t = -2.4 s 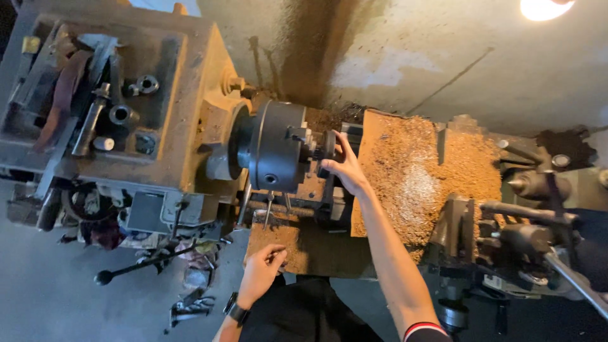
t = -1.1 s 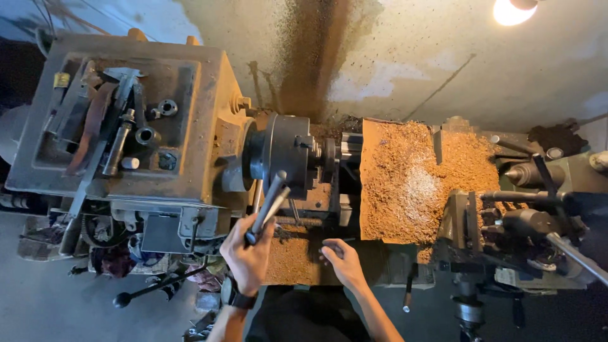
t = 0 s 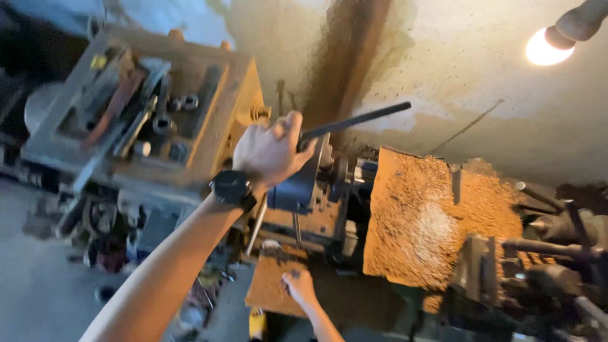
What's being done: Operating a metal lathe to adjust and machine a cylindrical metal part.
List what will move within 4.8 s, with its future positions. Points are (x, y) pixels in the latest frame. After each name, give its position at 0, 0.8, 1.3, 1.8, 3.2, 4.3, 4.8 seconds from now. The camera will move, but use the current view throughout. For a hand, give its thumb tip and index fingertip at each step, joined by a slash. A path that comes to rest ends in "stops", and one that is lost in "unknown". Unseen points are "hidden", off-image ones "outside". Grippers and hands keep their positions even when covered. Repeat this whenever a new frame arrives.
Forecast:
T-handle chuck key: (328, 129) (333, 126) (335, 124) (328, 125) (327, 132) (338, 128) (279, 273)
long steel extension pipe: (257, 226) (411, 278) (564, 330) (526, 147) hidden hidden (248, 234)
left hand: (314, 140)/(294, 117) (329, 147)/(303, 113) (303, 122)/(295, 122) (322, 144)/(291, 116) (314, 142)/(289, 125) (314, 148)/(306, 134) (258, 288)/(262, 274)

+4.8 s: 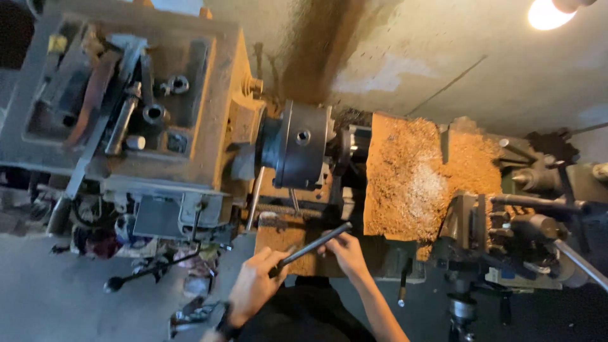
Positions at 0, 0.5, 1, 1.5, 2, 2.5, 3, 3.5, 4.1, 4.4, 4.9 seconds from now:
T-handle chuck key: (306, 250) (267, 195) (272, 208) stops
round lathe chuck: (304, 145) (304, 145) (304, 145) (304, 145) (304, 145) (297, 144) (295, 147) (297, 149) (317, 142) (316, 143) (294, 145)
thick steel spacer sleeve: (155, 115) (155, 115) (155, 115) (165, 117) (210, 158) (370, 173) (339, 156) hidden hidden hidden hidden
steel ring washer: (178, 85) (178, 85) (178, 85) (178, 85) (178, 85) (178, 85) (178, 85) (178, 85) (181, 87) (217, 81) (353, 156)
left hand: (286, 266)/(287, 252) (274, 208)/(267, 206) (279, 229)/(277, 223) (228, 259)/(231, 252) (239, 270)/(242, 262) (323, 138)/(309, 107) (331, 124)/(311, 98) (329, 128)/(307, 103) (321, 126)/(311, 114) (319, 125)/(312, 118) (314, 123)/(309, 117)
right hand: (328, 240)/(323, 238) (326, 259)/(322, 259) (291, 232)/(288, 230) (154, 138)/(168, 102) (196, 173)/(213, 155) (372, 181)/(374, 166) (340, 162)/(341, 147) (357, 152)/(362, 135) (189, 99)/(180, 72) (214, 93)/(219, 75) (356, 161)/(357, 148)

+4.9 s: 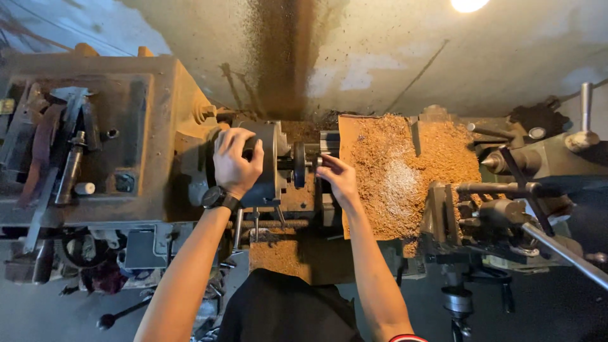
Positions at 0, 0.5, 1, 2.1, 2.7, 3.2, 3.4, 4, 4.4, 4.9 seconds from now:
small steel nut: (112, 134) (112, 134) (112, 134) (311, 167) (311, 165) (312, 165) (312, 164) (307, 165) stops
right hand: (319, 169)/(321, 155) (306, 173)/(306, 155) (135, 142)/(129, 113) (311, 169)/(308, 163) (320, 154)/(313, 171) (324, 152)/(320, 172) (322, 152)/(317, 168) (308, 163)/(314, 167) (320, 153)/(309, 171) (318, 153)/(316, 176)

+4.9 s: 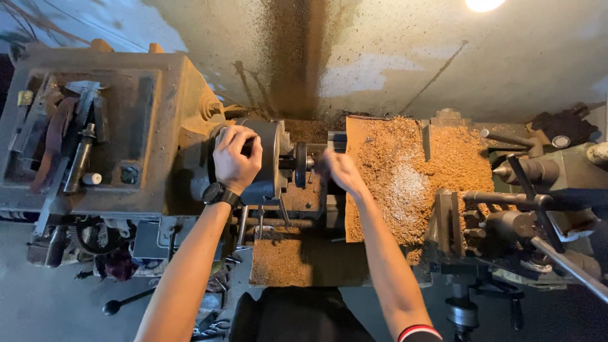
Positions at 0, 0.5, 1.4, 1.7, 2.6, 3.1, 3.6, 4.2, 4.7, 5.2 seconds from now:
open-ended steel wrench: (284, 211) (284, 211) (284, 211) (284, 211) (301, 244) (317, 182) (315, 187) (315, 176) (317, 192) (317, 169)
left hand: (257, 139)/(254, 138) (257, 139)/(254, 138) (257, 138)/(254, 138) (258, 139)/(254, 139) (266, 148)/(262, 136) (304, 187)/(307, 138) (314, 234)/(316, 205) (284, 161)/(268, 138) stops
right hand: (325, 150)/(322, 174) (309, 165)/(312, 169) (317, 154)/(320, 166) (326, 164)/(320, 182) (302, 257)/(300, 252) (320, 187)/(313, 192) (315, 186)/(309, 197) (316, 180)/(310, 190) (323, 191)/(310, 199) (317, 167)/(315, 179)

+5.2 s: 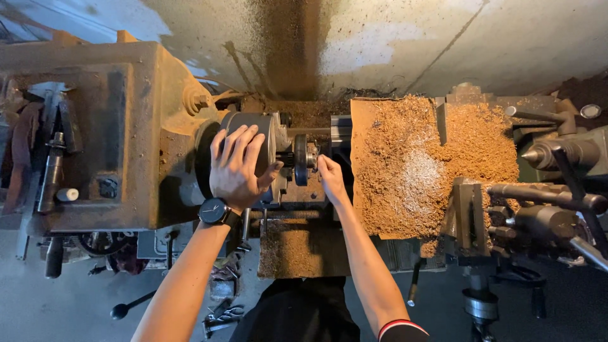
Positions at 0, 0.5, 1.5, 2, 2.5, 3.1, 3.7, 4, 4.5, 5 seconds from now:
open-ended steel wrench: (319, 161) (317, 176) (312, 228) (318, 240) (325, 241) (325, 235) (324, 232) (324, 232) (310, 225) hidden
left hand: (281, 161)/(260, 134) (280, 157)/(259, 133) (265, 165)/(256, 149) (172, 252)/(165, 259) (184, 244)/(169, 244) (278, 263)/(273, 245) (308, 255)/(303, 233) (290, 235)/(280, 216) (282, 181)/(255, 125) (280, 141)/(265, 127)
right hand: (319, 158)/(318, 171) (320, 177)/(318, 187) (316, 239)/(315, 242) (320, 254)/(318, 257) (324, 255)/(321, 258) (323, 252)/(321, 256) (324, 249)/(321, 253) (323, 249)/(321, 253) (311, 240)/(310, 244) (272, 215)/(276, 212)

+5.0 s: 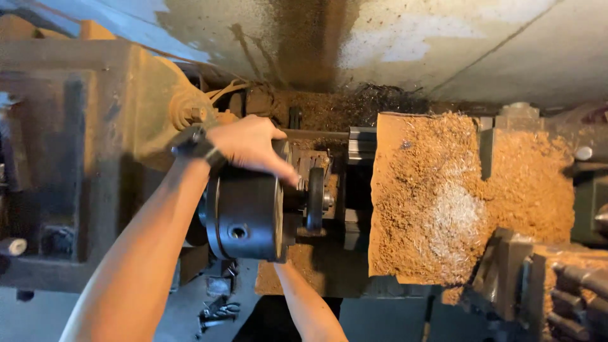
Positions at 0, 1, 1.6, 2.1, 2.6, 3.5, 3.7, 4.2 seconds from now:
open-ended steel wrench: hidden hidden (286, 219) (286, 219) (286, 219) (332, 207) (331, 211) (324, 243)
heavy cylindrical metal block: hidden hidden hidden hidden outside (360, 173) (353, 173) (373, 275)
left hand: (291, 181)/(274, 154) (281, 318)/(282, 299) (422, 329)/(423, 316) (417, 316)/(411, 301) (323, 262)/(317, 245) (312, 228)/(314, 210) (312, 228)/(316, 209) (308, 267)/(307, 252)
right hand: (275, 229)/(279, 225) (284, 242)/(286, 239) outside/(564, 328) (558, 304)/(559, 300) outside (338, 189)/(353, 169) (333, 186)/(351, 163) (371, 260)/(367, 255)

